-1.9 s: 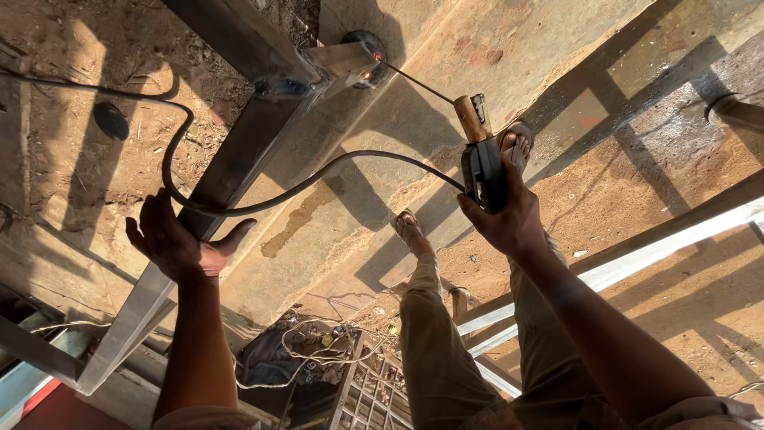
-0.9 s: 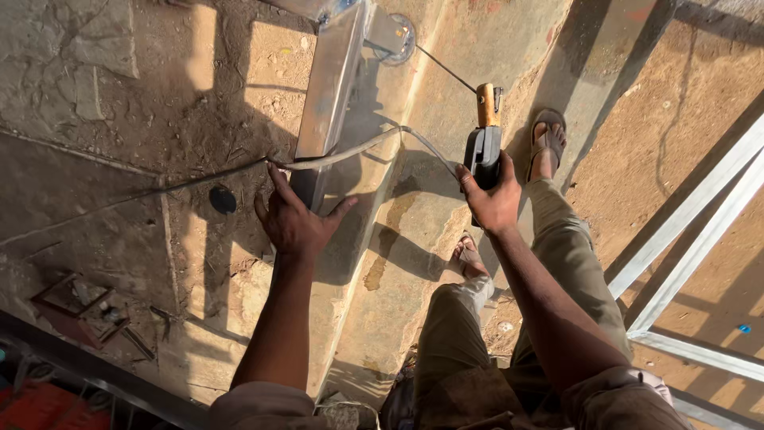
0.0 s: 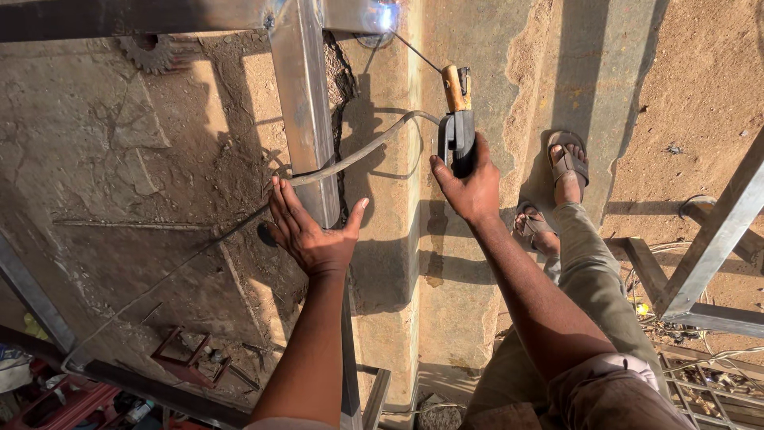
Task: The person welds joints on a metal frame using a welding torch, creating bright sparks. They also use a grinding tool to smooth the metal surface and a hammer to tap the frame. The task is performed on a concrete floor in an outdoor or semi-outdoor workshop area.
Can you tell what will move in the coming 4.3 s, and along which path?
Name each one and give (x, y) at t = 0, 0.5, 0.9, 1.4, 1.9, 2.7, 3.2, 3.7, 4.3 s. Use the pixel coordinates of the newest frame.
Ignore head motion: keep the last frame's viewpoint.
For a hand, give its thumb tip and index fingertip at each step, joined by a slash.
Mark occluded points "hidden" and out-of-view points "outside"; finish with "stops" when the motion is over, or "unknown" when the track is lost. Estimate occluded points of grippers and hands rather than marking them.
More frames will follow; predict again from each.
right hand: (434, 161)/(477, 133) (431, 163)/(469, 133) (435, 161)/(479, 132) (429, 166)/(469, 138) (428, 165)/(466, 138) (429, 164)/(472, 140) (426, 169)/(466, 145) (427, 166)/(468, 144) (438, 155)/(471, 133)

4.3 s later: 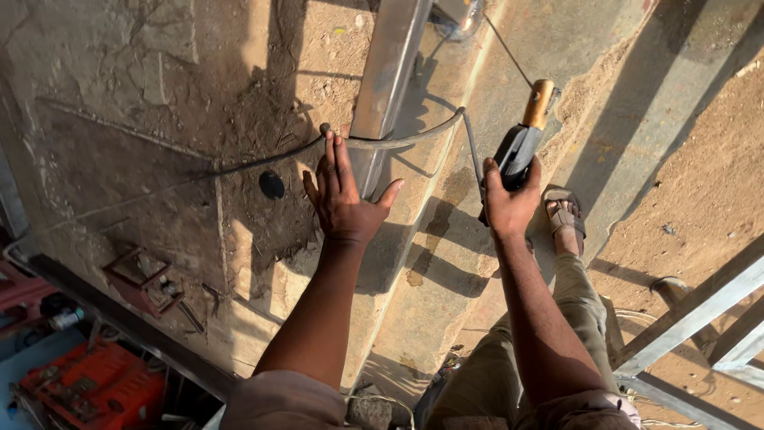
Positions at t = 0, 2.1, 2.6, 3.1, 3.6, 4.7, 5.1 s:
welding electrode holder: (523, 141) hidden (405, 327) outside outside outside outside
round dark metal disc: (272, 185) (263, 305) outside outside outside outside outside
left hand: (398, 182)/(335, 137) (246, 364)/(240, 362) outside outside outside outside outside
right hand: (488, 164)/(523, 154) (565, 269)/(578, 227) (455, 365)/(436, 320) outside outside outside outside

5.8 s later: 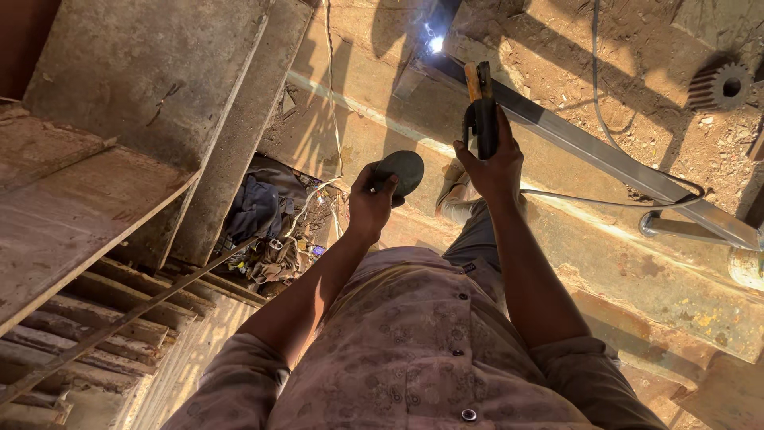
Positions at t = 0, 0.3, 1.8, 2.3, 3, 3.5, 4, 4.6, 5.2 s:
round dark metal disc: (400, 173) (399, 172) (395, 185) (394, 184) stops
left hand: (394, 177)/(390, 166) (394, 174)/(391, 165) (391, 187)/(386, 177) (389, 187)/(385, 177) stops
right hand: (457, 145)/(500, 103) (455, 148)/(497, 104) (456, 151)/(496, 108) (454, 151)/(495, 108) (451, 151)/(491, 108) stops

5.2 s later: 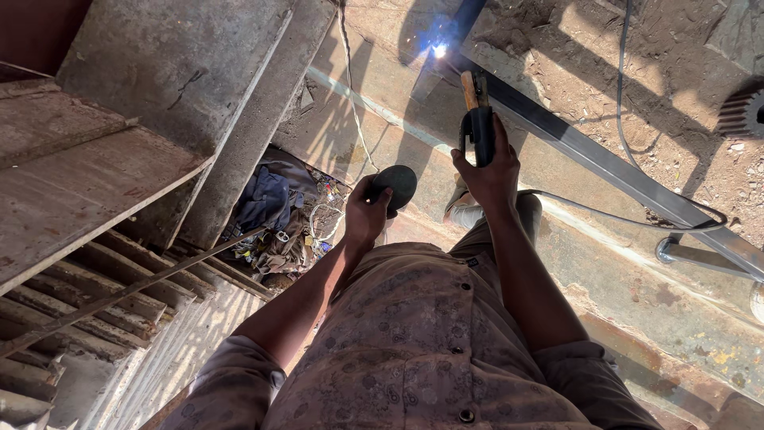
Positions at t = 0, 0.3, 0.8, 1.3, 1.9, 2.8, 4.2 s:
welding electrode holder: (479, 121) (477, 120) (475, 121) (475, 123) (513, 127) (521, 195) (508, 112)
round dark metal disc: (394, 188) (393, 187) (391, 188) (391, 189) (376, 195) (354, 212) (408, 111)
square-tube steel frame: (597, 159) (597, 159) (597, 159) (597, 159) (597, 159) (597, 159) (528, 69)
left hand: (389, 188)/(385, 178) (387, 188)/(385, 178) (387, 189)/(383, 179) (386, 190)/(384, 181) (372, 199)/(367, 192) (351, 212)/(345, 212) (418, 126)/(391, 103)
right hand: (453, 155)/(496, 113) (452, 155)/(494, 111) (450, 156)/(491, 113) (449, 158)/(490, 114) (482, 157)/(530, 119) (525, 214)/(528, 194) (543, 129)/(526, 120)

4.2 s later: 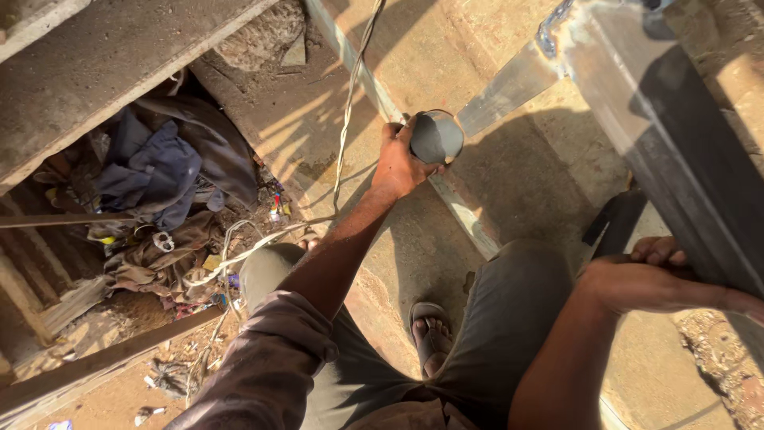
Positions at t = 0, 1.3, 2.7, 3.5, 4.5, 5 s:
round dark metal disc: (436, 137) (458, 135) (467, 111) stops
square-tube steel frame: (686, 161) (687, 171) (698, 165) (680, 146) (677, 165) (675, 167)
left hand: (441, 170)/(413, 111) (460, 166)/(421, 130) (474, 144)/(435, 82) (464, 153)/(425, 78) (484, 153)/(442, 77) (480, 150)/(445, 86)
right hand: (734, 310)/(679, 263) (752, 316)/(677, 270) (761, 315)/(681, 268) (760, 314)/(686, 263) outside/(684, 261) (761, 319)/(692, 261)

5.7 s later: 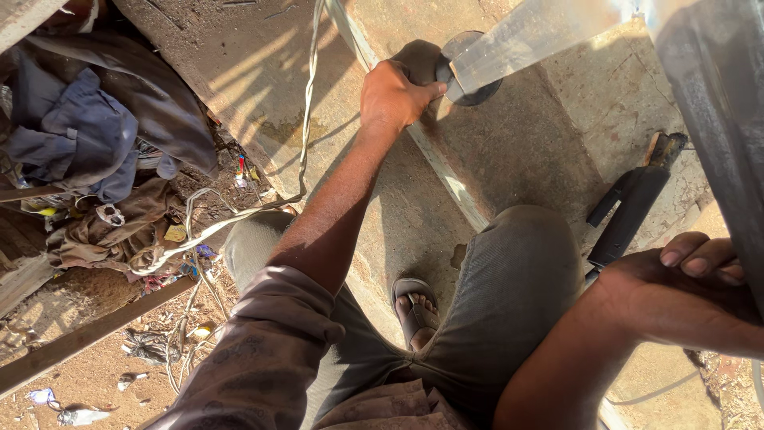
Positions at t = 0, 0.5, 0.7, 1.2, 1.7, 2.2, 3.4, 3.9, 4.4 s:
welding electrode holder: (633, 203) (638, 204) (640, 205) (624, 286) (550, 292) (511, 260) (506, 253) (507, 253) (545, 290)
square-tube steel frame: (722, 149) (716, 270) stops
left hand: (445, 91)/(414, 96) (444, 93)/(384, 94) (445, 87)/(386, 85) (449, 98)/(383, 90) (423, 93)/(374, 100) (416, 87)/(364, 97) (424, 91)/(374, 104) (420, 92)/(371, 92) (431, 95)/(348, 64)
right hand: outside/(742, 265) (604, 244)/(649, 249) (599, 238)/(644, 236) (599, 294)/(603, 297) (514, 324)/(522, 311) (498, 281)/(487, 276) (486, 280)/(493, 274) (484, 279)/(494, 276) (481, 316)/(528, 320)

